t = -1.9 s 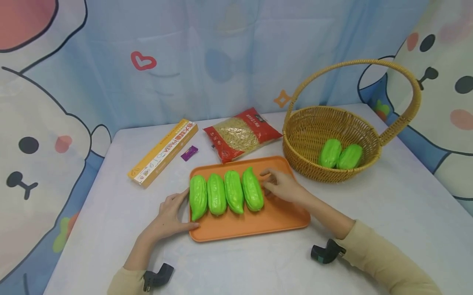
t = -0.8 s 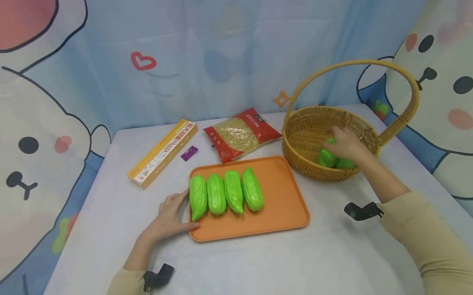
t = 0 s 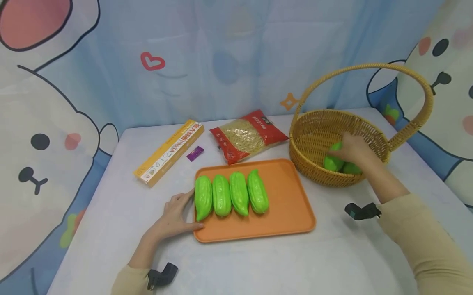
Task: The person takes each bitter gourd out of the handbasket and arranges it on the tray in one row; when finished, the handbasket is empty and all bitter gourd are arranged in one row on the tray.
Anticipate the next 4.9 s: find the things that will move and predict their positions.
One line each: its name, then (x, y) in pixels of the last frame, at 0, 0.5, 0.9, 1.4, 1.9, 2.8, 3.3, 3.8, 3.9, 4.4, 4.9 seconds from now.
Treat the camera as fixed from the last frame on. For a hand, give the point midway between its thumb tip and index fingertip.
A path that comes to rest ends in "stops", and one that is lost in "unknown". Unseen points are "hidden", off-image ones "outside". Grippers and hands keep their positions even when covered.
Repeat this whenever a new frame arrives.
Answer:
green bitter gourd: (334, 159) (332, 156) (330, 155) (326, 154) (324, 149) (322, 142) (311, 146) (297, 160) (293, 164) (280, 180) (274, 191)
right hand: (345, 144) (342, 143) (339, 144) (336, 143) (335, 136) (339, 128) (328, 132) (311, 145) (306, 149) (293, 165) (285, 175)

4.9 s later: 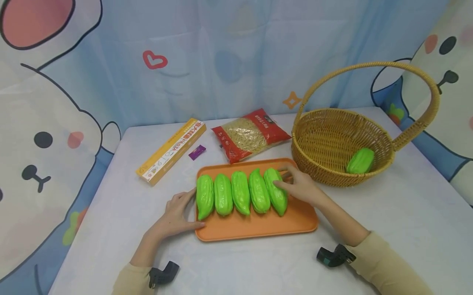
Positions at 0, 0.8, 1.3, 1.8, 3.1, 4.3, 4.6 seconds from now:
green bitter gourd: (361, 161) (361, 161) (361, 161) (361, 161) (353, 165) (347, 159) (346, 159)
right hand: (287, 174) (289, 172) (294, 169) (308, 157) (356, 145) (358, 151) (357, 153)

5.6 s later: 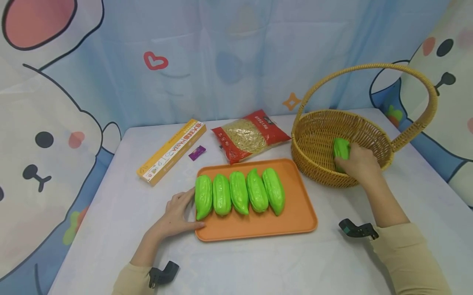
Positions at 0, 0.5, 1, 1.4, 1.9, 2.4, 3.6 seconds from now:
green bitter gourd: (341, 153) (341, 148) (335, 142) (326, 141) (307, 153) (293, 174) (291, 185)
right hand: (354, 154) (353, 146) (352, 139) (344, 141) (325, 154) (310, 174) (310, 182)

